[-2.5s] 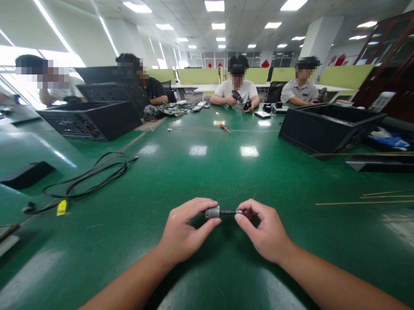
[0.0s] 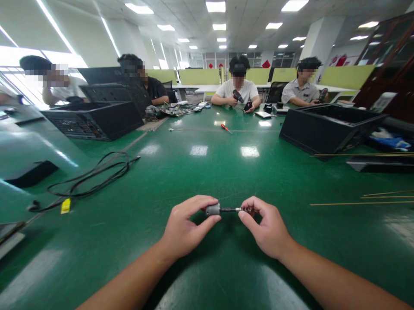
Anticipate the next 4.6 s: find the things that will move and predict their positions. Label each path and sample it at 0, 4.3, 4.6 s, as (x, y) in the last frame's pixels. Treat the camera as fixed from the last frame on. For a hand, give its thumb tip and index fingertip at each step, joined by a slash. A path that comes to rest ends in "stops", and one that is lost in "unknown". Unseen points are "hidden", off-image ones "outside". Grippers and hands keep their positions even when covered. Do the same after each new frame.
right hand: (240, 213)/(241, 216) (225, 275)/(211, 247) (226, 253)/(219, 225)

